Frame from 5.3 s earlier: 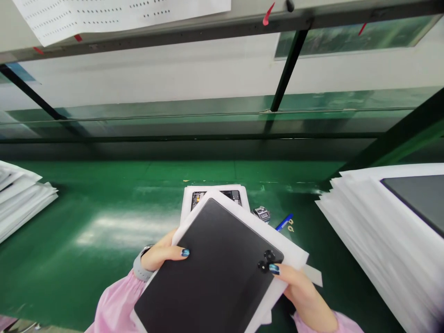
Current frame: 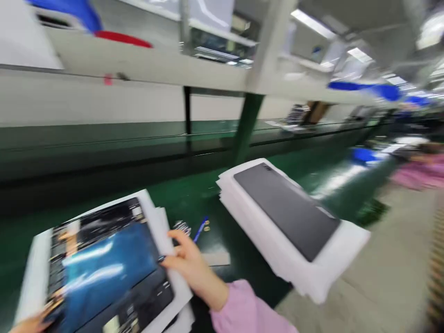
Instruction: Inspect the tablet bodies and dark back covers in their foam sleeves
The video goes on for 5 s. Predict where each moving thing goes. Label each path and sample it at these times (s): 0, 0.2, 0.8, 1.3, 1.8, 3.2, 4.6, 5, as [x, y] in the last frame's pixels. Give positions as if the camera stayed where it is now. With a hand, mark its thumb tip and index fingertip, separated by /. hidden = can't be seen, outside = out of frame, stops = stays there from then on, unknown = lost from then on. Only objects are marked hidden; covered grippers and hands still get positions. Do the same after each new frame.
dark tablet body with white foam sleeve: [108, 268] [115, 280] [123, 276] [124, 276] [133, 272] [141, 282] [133, 287] [136, 290]
right hand: [153, 266]/[161, 241] [156, 262]/[163, 236] [156, 258]/[164, 243] [159, 259]/[162, 249] [163, 258]/[170, 246] [170, 257]/[176, 258] [161, 257]/[166, 251] [168, 264]/[172, 257]

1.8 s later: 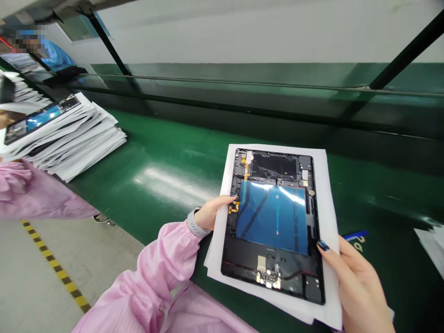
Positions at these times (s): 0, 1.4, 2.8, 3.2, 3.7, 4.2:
dark tablet body with white foam sleeve: [273, 222] [282, 239] [281, 240] [283, 245] [289, 247] [284, 243]
left hand: [235, 197]/[240, 204] [241, 222]/[246, 210] [243, 238]/[247, 215] [236, 238]/[242, 219] [230, 240]/[241, 220] [230, 235]/[235, 217]
right hand: [314, 240]/[306, 225] [320, 246]/[317, 248] [317, 240]/[308, 231] [322, 254]/[313, 243] [329, 277]/[316, 257] unknown

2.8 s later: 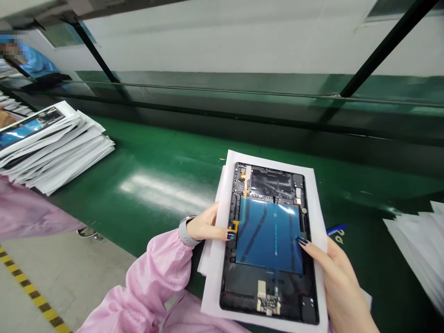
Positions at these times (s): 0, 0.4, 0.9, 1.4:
dark tablet body with white foam sleeve: [269, 239] [271, 243] [277, 245] [272, 241]
left hand: [234, 239]/[238, 217] [227, 240]/[233, 221] [222, 243]/[232, 222] [222, 238]/[227, 220]
right hand: [301, 236]/[294, 228] [306, 248]/[299, 240] [313, 269]/[302, 252] unknown

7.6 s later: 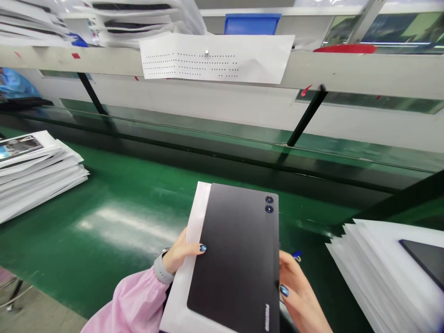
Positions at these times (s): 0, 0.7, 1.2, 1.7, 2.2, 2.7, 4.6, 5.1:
dark tablet body with white foam sleeve: [237, 259] [247, 253] [237, 262] [235, 252] [236, 253] [236, 251] [311, 275] [282, 290]
left hand: [205, 249]/[208, 227] [203, 220]/[215, 220] [210, 240]/[218, 228] [206, 230]/[209, 229] [204, 230]/[209, 230] [204, 230]/[211, 231] [238, 287]/[245, 283] [231, 276]/[241, 275]

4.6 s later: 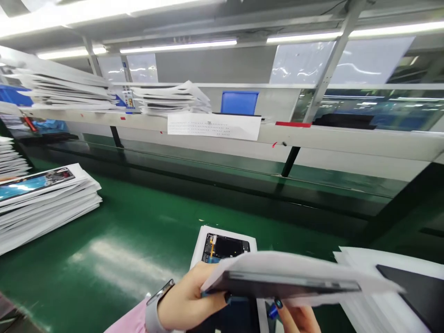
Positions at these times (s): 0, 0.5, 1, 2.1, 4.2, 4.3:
dark tablet body with white foam sleeve: [288, 285] [269, 304] [231, 286] [222, 318] [226, 269] [225, 268]
left hand: [232, 295]/[239, 298] [227, 289]/[237, 295] [205, 274]/[203, 263] [207, 290]/[211, 295] [204, 251]/[223, 263] [207, 255]/[220, 264]

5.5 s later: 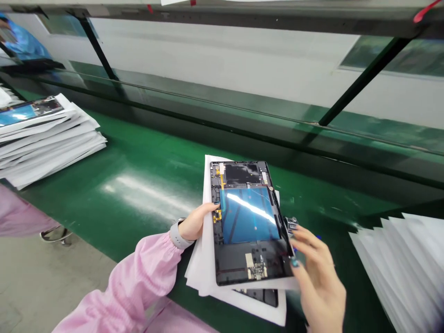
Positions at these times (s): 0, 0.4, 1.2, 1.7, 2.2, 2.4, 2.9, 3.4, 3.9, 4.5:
dark tablet body with white foam sleeve: [248, 222] [250, 232] [254, 237] [251, 238] [267, 254] [267, 250] [265, 251] [276, 253] stops
left hand: [222, 204]/[225, 210] [223, 207]/[230, 215] [221, 206]/[233, 216] [221, 209]/[232, 221] [232, 228]/[239, 213] [238, 229]/[241, 195] [234, 235]/[239, 194] [234, 235]/[232, 188] [234, 237]/[231, 185] [232, 233]/[241, 199]
right hand: [293, 259]/[288, 242] [292, 248]/[281, 233] [297, 248]/[289, 245] [286, 248]/[278, 234] [293, 251]/[284, 244] [295, 251]/[288, 249] [292, 251]/[286, 253] [301, 248]/[290, 245] [300, 250]/[292, 246] [302, 256]/[294, 254]

